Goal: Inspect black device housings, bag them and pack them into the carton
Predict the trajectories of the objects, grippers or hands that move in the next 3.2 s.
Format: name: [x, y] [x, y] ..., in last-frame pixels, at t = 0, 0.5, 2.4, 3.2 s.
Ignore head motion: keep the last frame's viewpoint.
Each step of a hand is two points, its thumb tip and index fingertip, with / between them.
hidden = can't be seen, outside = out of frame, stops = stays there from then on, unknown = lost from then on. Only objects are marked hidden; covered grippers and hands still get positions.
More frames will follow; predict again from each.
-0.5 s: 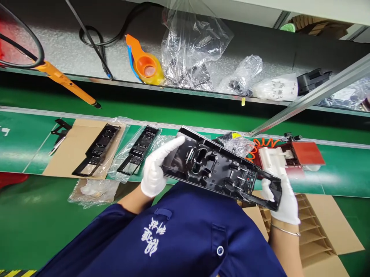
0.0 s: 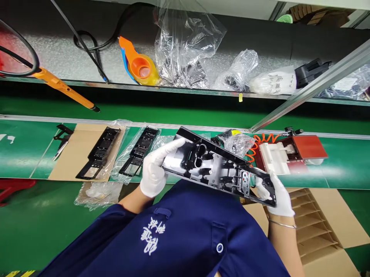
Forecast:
black device housing: [220, 167] [219, 168] [231, 185] [226, 174]
left hand: [150, 162]/[179, 143] [149, 159]/[178, 143] [152, 141]/[172, 163] [160, 125]/[178, 133]

